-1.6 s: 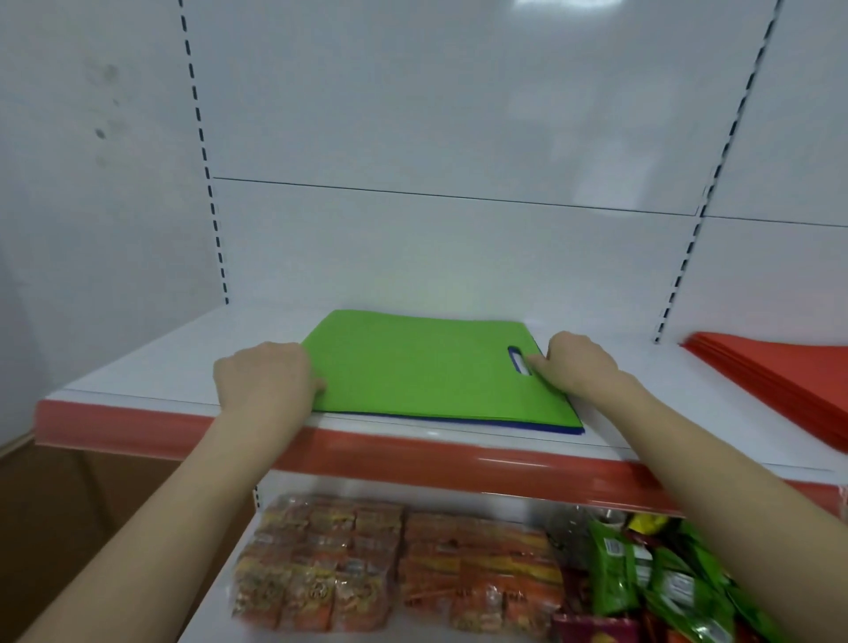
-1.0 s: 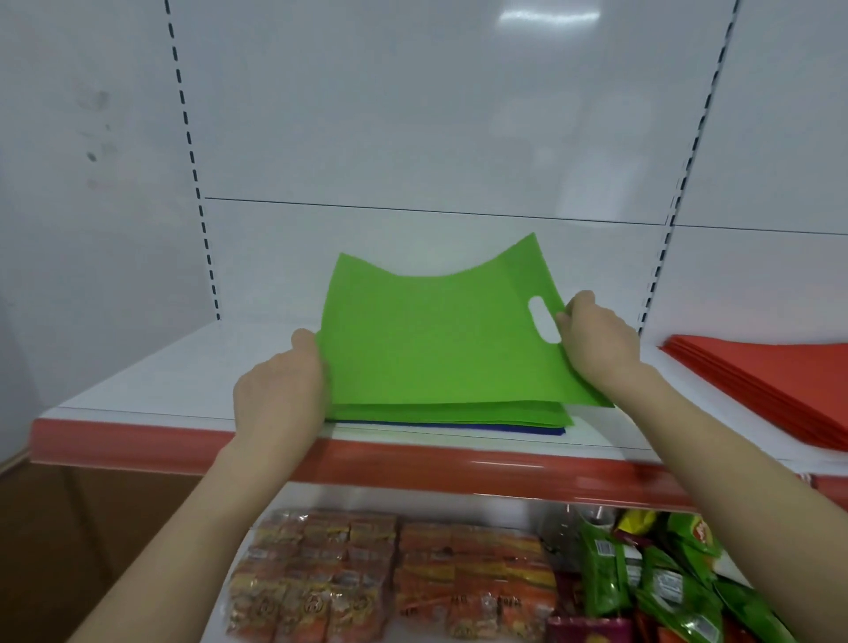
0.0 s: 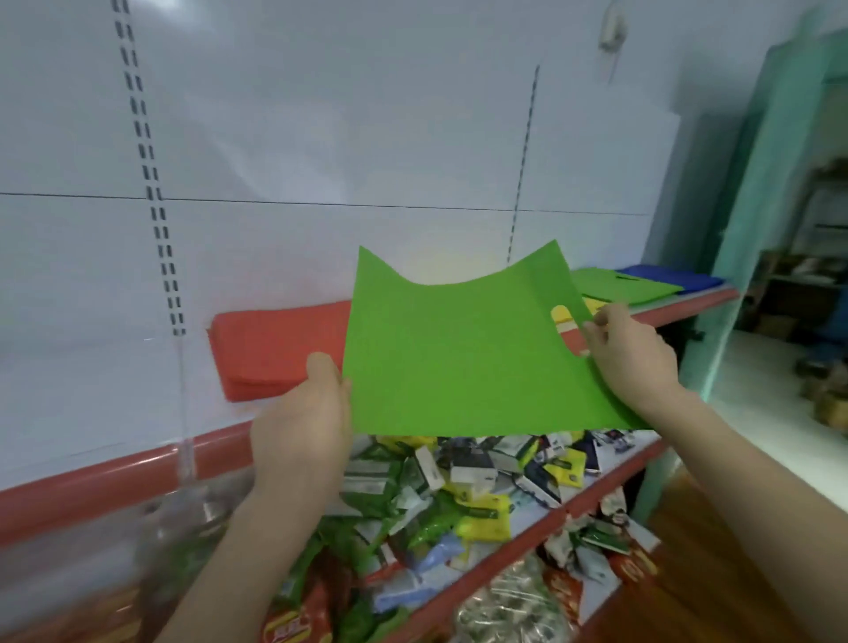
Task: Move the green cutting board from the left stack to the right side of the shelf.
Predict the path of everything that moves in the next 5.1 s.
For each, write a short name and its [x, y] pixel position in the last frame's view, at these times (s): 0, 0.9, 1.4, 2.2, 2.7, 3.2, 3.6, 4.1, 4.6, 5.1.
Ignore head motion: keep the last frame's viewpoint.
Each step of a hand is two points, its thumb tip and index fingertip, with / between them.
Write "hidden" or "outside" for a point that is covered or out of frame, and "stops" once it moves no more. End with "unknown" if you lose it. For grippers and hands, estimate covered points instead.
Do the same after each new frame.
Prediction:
green cutting board: [466, 358] [631, 305] [590, 277] [577, 300] [584, 287] stops
left hand: [350, 367]/[331, 372] [587, 301]/[583, 291] [582, 273]/[584, 273] [593, 295]/[595, 296] [583, 289]/[572, 294] [416, 417]/[384, 447] outside outside outside outside
right hand: [587, 318]/[600, 319] [719, 274]/[727, 279] [652, 243]/[652, 245] [626, 274]/[627, 276] [577, 249]/[573, 257] [365, 309]/[370, 326] outside outside outside outside

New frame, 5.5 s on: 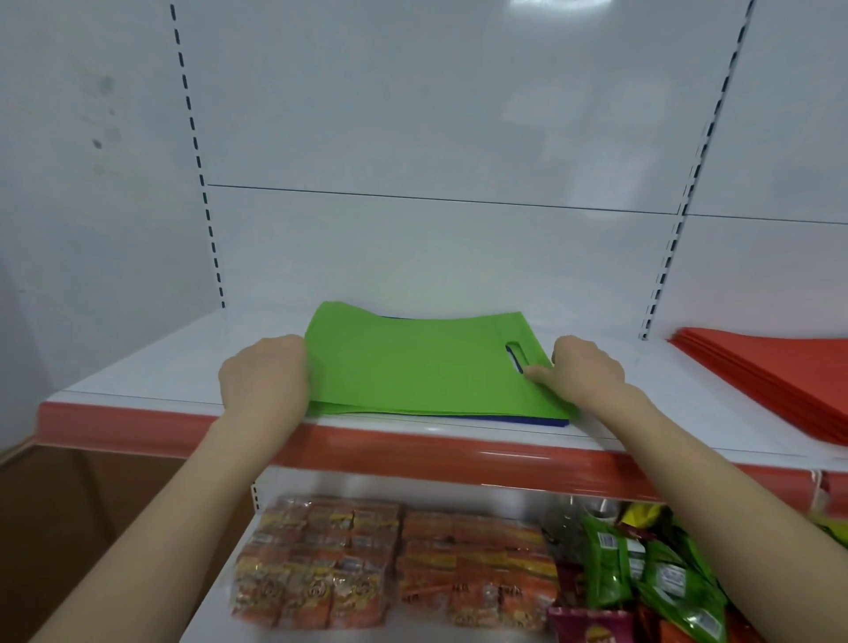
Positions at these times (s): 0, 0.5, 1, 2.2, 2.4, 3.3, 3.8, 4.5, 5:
green cutting board: [424, 365] [437, 335] [646, 343] outside outside outside outside stops
left hand: [286, 359]/[283, 354] [309, 330]/[289, 335] [522, 342]/[502, 349] outside outside outside outside outside [724, 539]/[679, 573]
right hand: [525, 362]/[561, 369] [566, 326]/[579, 339] [842, 340]/outside unknown

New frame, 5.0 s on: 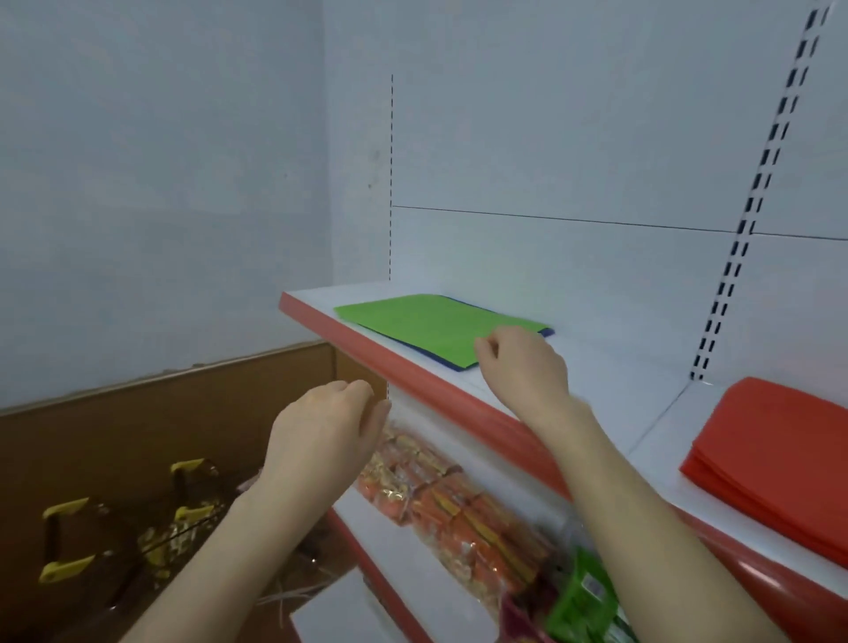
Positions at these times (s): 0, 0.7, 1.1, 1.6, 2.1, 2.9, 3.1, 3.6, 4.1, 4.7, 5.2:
green cutting board: [435, 325] [435, 325] [441, 330] [444, 329] [481, 318] hidden hidden hidden hidden hidden hidden
left hand: [387, 391]/[369, 404] [393, 304]/[390, 296] [375, 307]/[360, 304] [365, 296]/[367, 293] [394, 287]/[388, 288] outside unknown
right hand: [487, 331]/[493, 357] [497, 321]/[510, 346] [472, 336]/[483, 353] [490, 336]/[515, 339] [558, 342]/[595, 344] unknown

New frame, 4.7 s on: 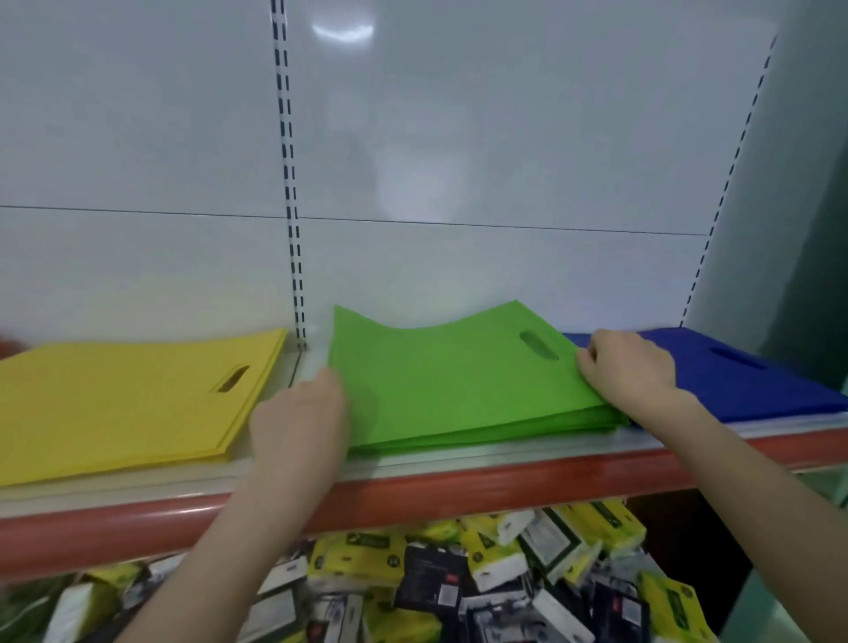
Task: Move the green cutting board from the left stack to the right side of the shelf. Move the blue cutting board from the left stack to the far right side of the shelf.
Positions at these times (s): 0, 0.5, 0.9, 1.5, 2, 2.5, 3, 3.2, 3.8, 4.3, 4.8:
green cutting board: [457, 379] [448, 388] [452, 389] [452, 385] [439, 377] stops
left hand: [331, 390]/[326, 390] [327, 406]/[318, 404] [320, 405]/[317, 409] [334, 379]/[316, 392] outside unknown
right hand: [589, 342]/[600, 347] [586, 361]/[589, 367] [592, 363]/[597, 377] [583, 341]/[592, 362] [220, 333]/[249, 360] outside unknown

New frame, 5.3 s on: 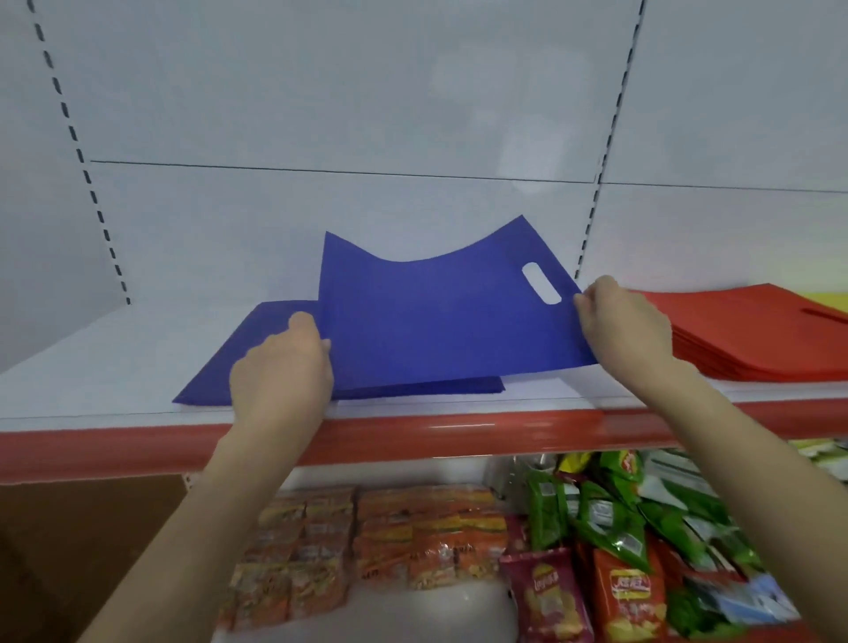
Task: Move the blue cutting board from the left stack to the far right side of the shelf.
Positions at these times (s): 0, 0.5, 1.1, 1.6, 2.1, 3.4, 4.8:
blue cutting board: [444, 318] [842, 346] outside outside outside outside hidden
left hand: [321, 327]/[301, 342] [741, 336]/[723, 344] outside outside outside outside outside
right hand: [587, 285]/[598, 298] outside outside outside outside outside outside

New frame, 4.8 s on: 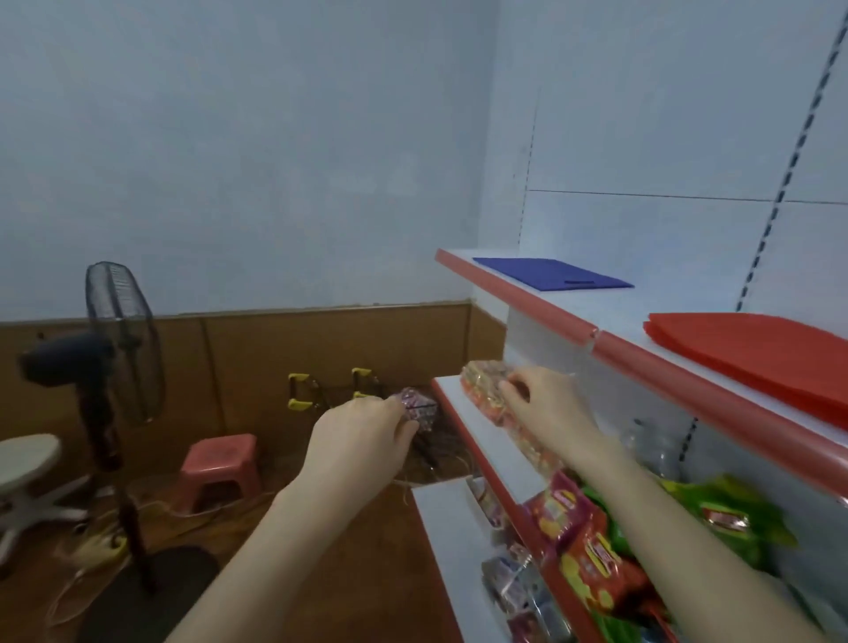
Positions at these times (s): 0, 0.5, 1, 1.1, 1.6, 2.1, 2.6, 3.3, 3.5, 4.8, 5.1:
blue cutting board: [550, 273] [550, 273] [550, 273] [550, 273] [550, 273] [550, 283] [549, 271] [610, 274] [682, 306] hidden hidden
left hand: [422, 402]/[410, 407] [398, 291]/[394, 296] [435, 263]/[433, 269] [446, 260]/[443, 267] [486, 251]/[475, 253] [496, 260]/[478, 256] [486, 253]/[476, 250] [524, 243]/[521, 250] [573, 263]/[568, 271] unknown
right hand: [501, 374]/[501, 385] [454, 277]/[456, 288] [507, 259]/[511, 270] [526, 258]/[531, 272] [548, 274]/[559, 284] [550, 278]/[571, 275] [557, 248]/[569, 254] [613, 269]/[632, 286] [686, 310]/[719, 343] unknown

